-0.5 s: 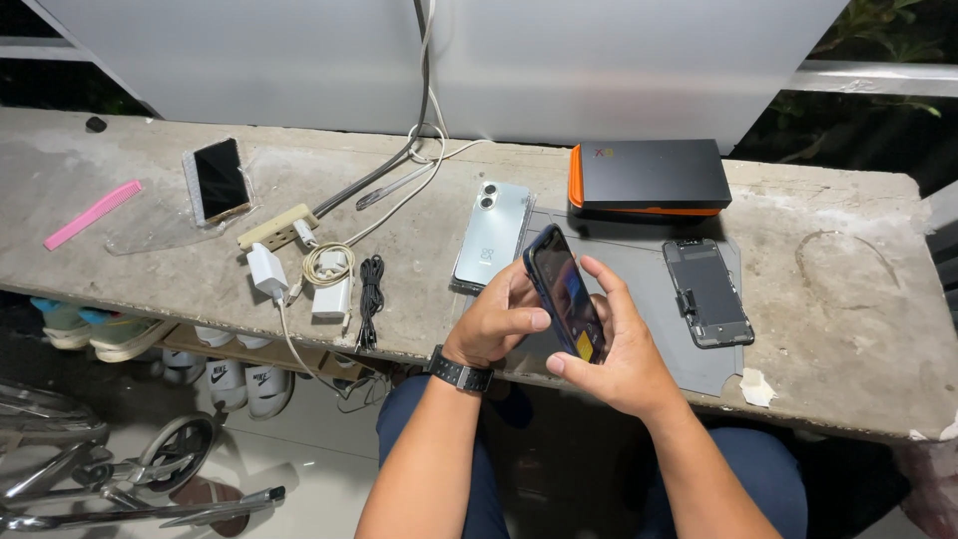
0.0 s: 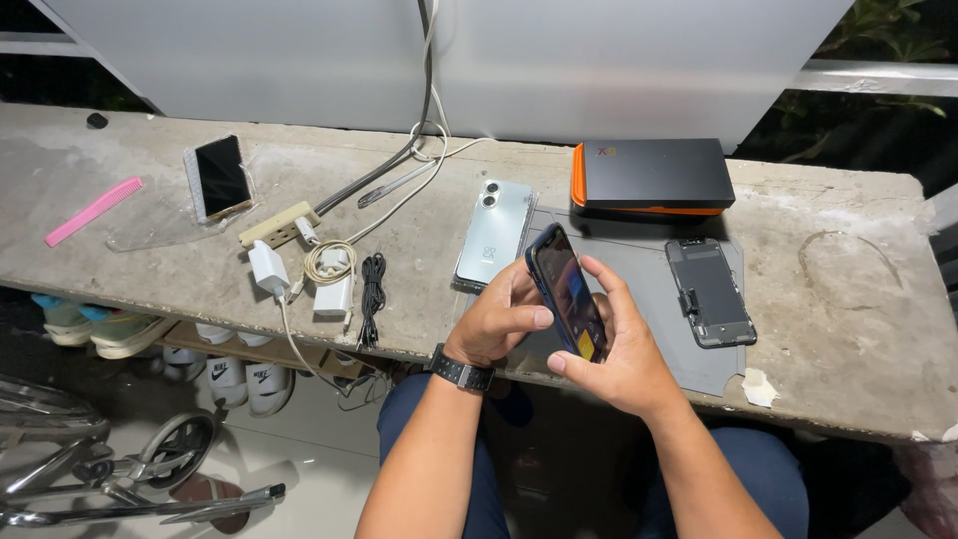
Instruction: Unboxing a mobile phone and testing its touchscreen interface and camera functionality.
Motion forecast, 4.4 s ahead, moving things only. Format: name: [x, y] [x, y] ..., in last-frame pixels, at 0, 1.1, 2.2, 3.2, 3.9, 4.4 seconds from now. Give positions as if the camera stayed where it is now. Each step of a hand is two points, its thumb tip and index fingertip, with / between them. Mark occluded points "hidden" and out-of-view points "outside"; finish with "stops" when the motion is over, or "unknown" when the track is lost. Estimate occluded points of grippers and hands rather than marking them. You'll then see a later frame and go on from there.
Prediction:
left hand: [554, 319]/[570, 258] [542, 316]/[570, 248] [533, 319]/[568, 245] [529, 320]/[564, 250] [524, 253]/[574, 242] [549, 268]/[592, 265]
right hand: [552, 362]/[585, 261] [542, 364]/[582, 252] [537, 368]/[581, 256] [534, 370]/[576, 259] [536, 345]/[581, 257] [544, 346]/[578, 261]

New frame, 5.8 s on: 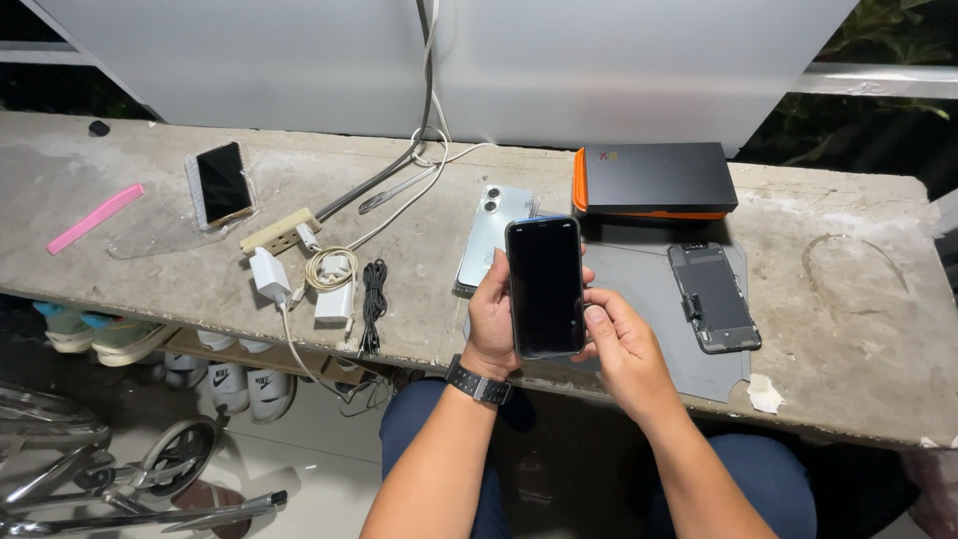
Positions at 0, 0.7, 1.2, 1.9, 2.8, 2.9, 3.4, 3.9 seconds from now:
dark smartphone in a blue case: [545, 286] [548, 289] [547, 287] [566, 285] [590, 283] [587, 282] [583, 311] [570, 314]
left hand: [504, 252]/[567, 244] [507, 251]/[571, 250] [505, 249]/[571, 247] [520, 263]/[563, 273] [570, 301]/[574, 293] [568, 300]/[573, 294] [561, 312]/[574, 304] [553, 315]/[539, 289]
right hand: [597, 307]/[572, 298] [592, 309]/[563, 304] [592, 312]/[563, 301] [609, 308]/[582, 294] [622, 302]/[614, 283] [615, 304]/[611, 282] [689, 289]/[711, 261] [686, 313]/[733, 276]

